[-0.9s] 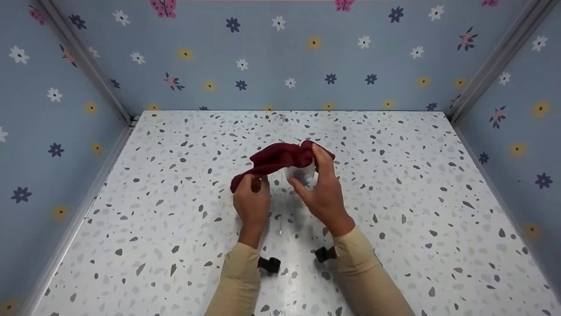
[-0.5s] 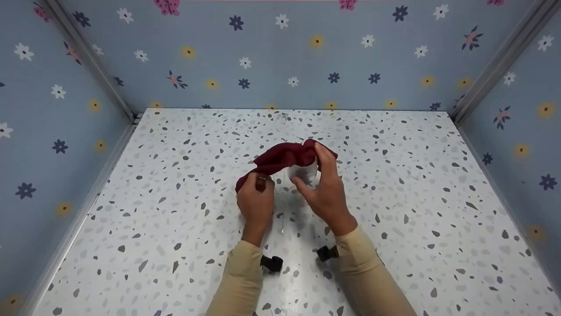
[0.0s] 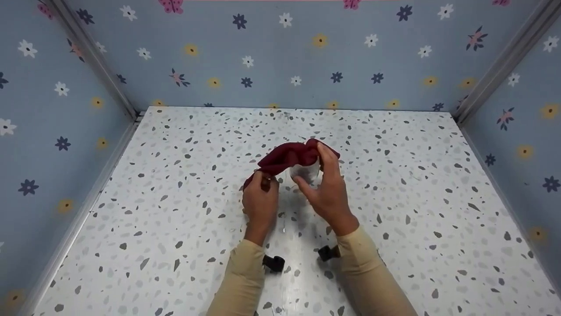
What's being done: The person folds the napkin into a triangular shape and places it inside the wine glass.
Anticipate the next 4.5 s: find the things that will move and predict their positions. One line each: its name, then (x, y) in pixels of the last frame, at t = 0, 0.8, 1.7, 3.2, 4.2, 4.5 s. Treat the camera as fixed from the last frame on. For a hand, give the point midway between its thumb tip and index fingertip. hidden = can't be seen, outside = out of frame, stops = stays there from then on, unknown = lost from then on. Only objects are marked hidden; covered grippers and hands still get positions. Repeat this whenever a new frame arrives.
clear wine glass: (304, 172) (304, 172) (303, 172) (292, 174) stops
left hand: (266, 176) (269, 175) (291, 173) (286, 170) stops
right hand: (301, 158) (301, 158) (302, 157) (311, 153) (318, 154) (316, 155)

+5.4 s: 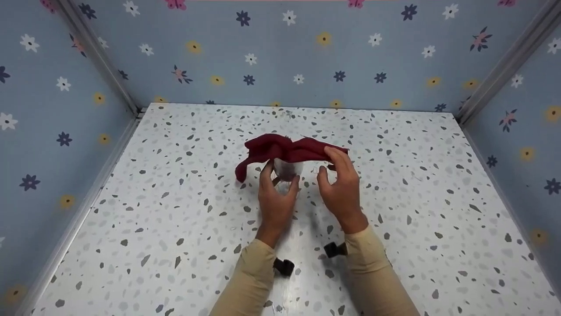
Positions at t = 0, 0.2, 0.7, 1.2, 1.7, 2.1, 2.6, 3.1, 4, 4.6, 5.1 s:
left hand: (280, 164) (280, 164) (279, 164) (281, 165) (281, 166) (280, 167) (275, 169) (273, 171) (269, 175) (269, 182) (270, 187)
right hand: (317, 154) (317, 154) (311, 157) (313, 159) (317, 160) (320, 160) (321, 160) (324, 162) (328, 169) (334, 176) (336, 179)

